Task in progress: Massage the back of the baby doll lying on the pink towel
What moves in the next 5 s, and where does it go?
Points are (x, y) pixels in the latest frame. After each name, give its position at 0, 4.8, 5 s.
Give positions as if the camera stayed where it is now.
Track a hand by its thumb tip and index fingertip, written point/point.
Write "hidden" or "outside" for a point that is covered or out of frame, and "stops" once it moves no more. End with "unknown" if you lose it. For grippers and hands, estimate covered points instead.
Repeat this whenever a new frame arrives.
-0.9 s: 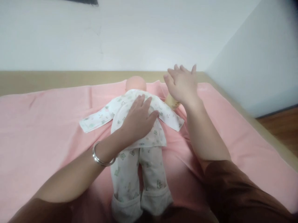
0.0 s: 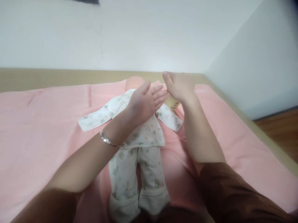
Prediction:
left hand: (152, 80)/(165, 83) (127, 99)/(139, 92) (128, 100)/(133, 95)
right hand: (163, 69)/(165, 85) (131, 108)/(127, 93) (132, 109)/(128, 98)

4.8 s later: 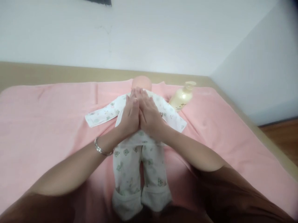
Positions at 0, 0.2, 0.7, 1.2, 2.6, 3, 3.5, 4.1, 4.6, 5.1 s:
left hand: (135, 97)/(145, 91) (134, 99)/(139, 94) (133, 103)/(136, 95) (132, 104)/(135, 97) (133, 103)/(134, 95) (139, 106)/(138, 97) (141, 108)/(140, 100) (139, 102)/(138, 96) (138, 102)/(138, 94) (140, 110)/(141, 98)
right hand: (138, 107)/(134, 91) (138, 108)/(134, 96) (136, 114)/(128, 102) (135, 116)/(132, 103) (140, 105)/(138, 95) (144, 104)/(146, 95) (144, 101)/(145, 91) (142, 108)/(143, 98) (143, 104)/(144, 93) (143, 104)/(142, 96)

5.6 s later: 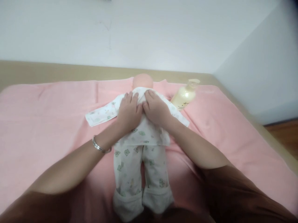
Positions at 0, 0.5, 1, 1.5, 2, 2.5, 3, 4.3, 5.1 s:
left hand: (141, 105)/(138, 95) (137, 99)/(135, 92) (137, 100)/(134, 93) (139, 103)/(136, 93) (135, 98)/(136, 92) (144, 111)/(144, 98) (137, 98)/(133, 92) (136, 98)/(137, 94) (136, 100)/(135, 92)
right hand: (145, 101)/(145, 93) (143, 104)/(147, 94) (144, 99)/(147, 91) (144, 100)/(146, 93) (140, 109)/(145, 97) (146, 98)/(147, 94) (139, 107)/(143, 96) (140, 107)/(142, 97) (140, 109)/(147, 99)

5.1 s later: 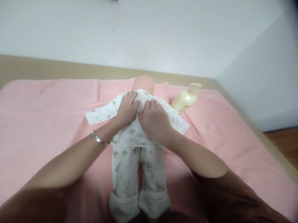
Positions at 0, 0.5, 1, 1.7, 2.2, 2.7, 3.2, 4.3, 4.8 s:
left hand: (137, 101)/(136, 92) (137, 101)/(137, 93) (137, 101)/(137, 94) (137, 101)/(138, 94) (136, 101)/(138, 94) (137, 101)/(138, 94) (136, 101)/(138, 94) (156, 75)/(169, 78) (171, 67)/(191, 77)
right hand: (141, 110)/(148, 101) (141, 104)/(147, 92) (148, 100)/(143, 95) (143, 105)/(140, 96) (142, 106)/(139, 96) (144, 105)/(139, 94) (143, 108)/(137, 100) (180, 72)/(178, 86) (179, 72)/(176, 85)

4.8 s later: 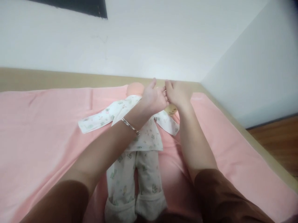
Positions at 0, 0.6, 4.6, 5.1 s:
left hand: (159, 76)/(177, 84) (133, 83)/(151, 88) unknown
right hand: (167, 79)/(165, 90) (165, 84)/(166, 94) (108, 172)/(111, 107) unknown

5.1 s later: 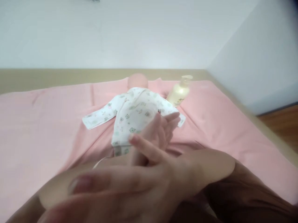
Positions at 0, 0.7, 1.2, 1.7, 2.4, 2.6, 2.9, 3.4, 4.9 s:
baby doll in white patterned pajamas: (137, 129) (137, 129) (141, 135) (141, 135) (141, 135) (141, 134) (140, 135) (139, 134) (137, 135)

